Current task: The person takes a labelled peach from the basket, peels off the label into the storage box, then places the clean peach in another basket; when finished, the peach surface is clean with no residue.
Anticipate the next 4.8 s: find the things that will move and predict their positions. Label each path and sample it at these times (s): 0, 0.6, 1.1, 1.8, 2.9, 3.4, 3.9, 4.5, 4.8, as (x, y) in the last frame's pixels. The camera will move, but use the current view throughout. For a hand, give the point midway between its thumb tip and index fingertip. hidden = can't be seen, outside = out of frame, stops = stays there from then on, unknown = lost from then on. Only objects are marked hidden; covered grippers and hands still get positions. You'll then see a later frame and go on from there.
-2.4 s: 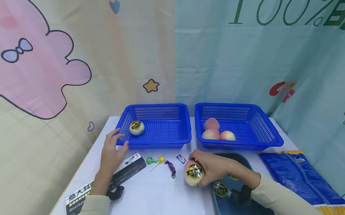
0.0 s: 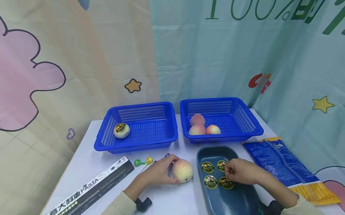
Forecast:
pink-blushed yellow peach: (183, 171) (183, 172) (182, 173) (184, 173) (225, 129) stops
left hand: (180, 173) (179, 173) (179, 173) (182, 171) (210, 117) (131, 134) (102, 145) (102, 147) (103, 148)
right hand: (227, 178) (232, 178) (232, 179) (248, 125) (252, 125) (229, 121) (151, 128) (125, 127) (122, 128)

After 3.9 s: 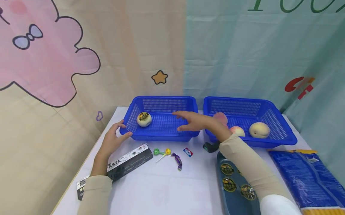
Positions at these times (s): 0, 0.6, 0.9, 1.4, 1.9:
pale yellow peach: (144, 119) (144, 119) (144, 119) (145, 120) (158, 105)
round black and gold label: (143, 116) (143, 116) (143, 116) (145, 118) (159, 103)
right hand: (174, 121) (148, 117) (145, 118) (143, 122) (157, 109)

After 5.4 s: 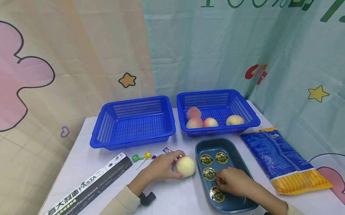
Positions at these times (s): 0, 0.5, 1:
pale yellow peach: (185, 166) (186, 163) (199, 111)
left hand: (184, 169) (184, 165) (198, 113)
right hand: (218, 190) (243, 124) (250, 118)

